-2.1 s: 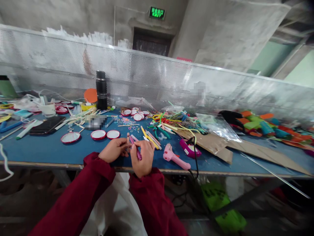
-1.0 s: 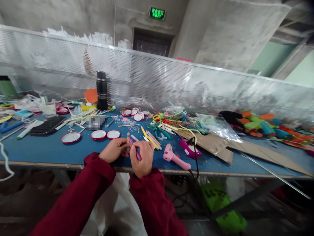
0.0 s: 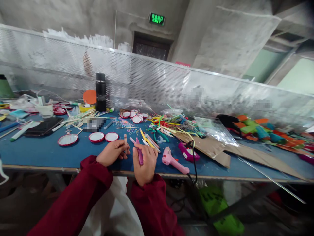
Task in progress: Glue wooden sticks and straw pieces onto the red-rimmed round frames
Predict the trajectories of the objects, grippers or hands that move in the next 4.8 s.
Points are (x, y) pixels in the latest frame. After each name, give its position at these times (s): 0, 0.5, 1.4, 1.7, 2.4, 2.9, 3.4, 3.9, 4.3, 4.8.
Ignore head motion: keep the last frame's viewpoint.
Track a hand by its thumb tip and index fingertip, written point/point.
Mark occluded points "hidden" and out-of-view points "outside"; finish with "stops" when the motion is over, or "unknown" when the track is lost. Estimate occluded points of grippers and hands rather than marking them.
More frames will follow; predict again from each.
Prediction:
white marker with blue end: (145, 142) (145, 142) (145, 142) (145, 143) (137, 149) (135, 157) stops
right hand: (136, 149)/(134, 146) (145, 156)/(143, 147) (152, 145)/(152, 147) (152, 146)/(152, 145) (136, 144)/(136, 146) (134, 148)/(133, 146) (132, 148)/(132, 151) stops

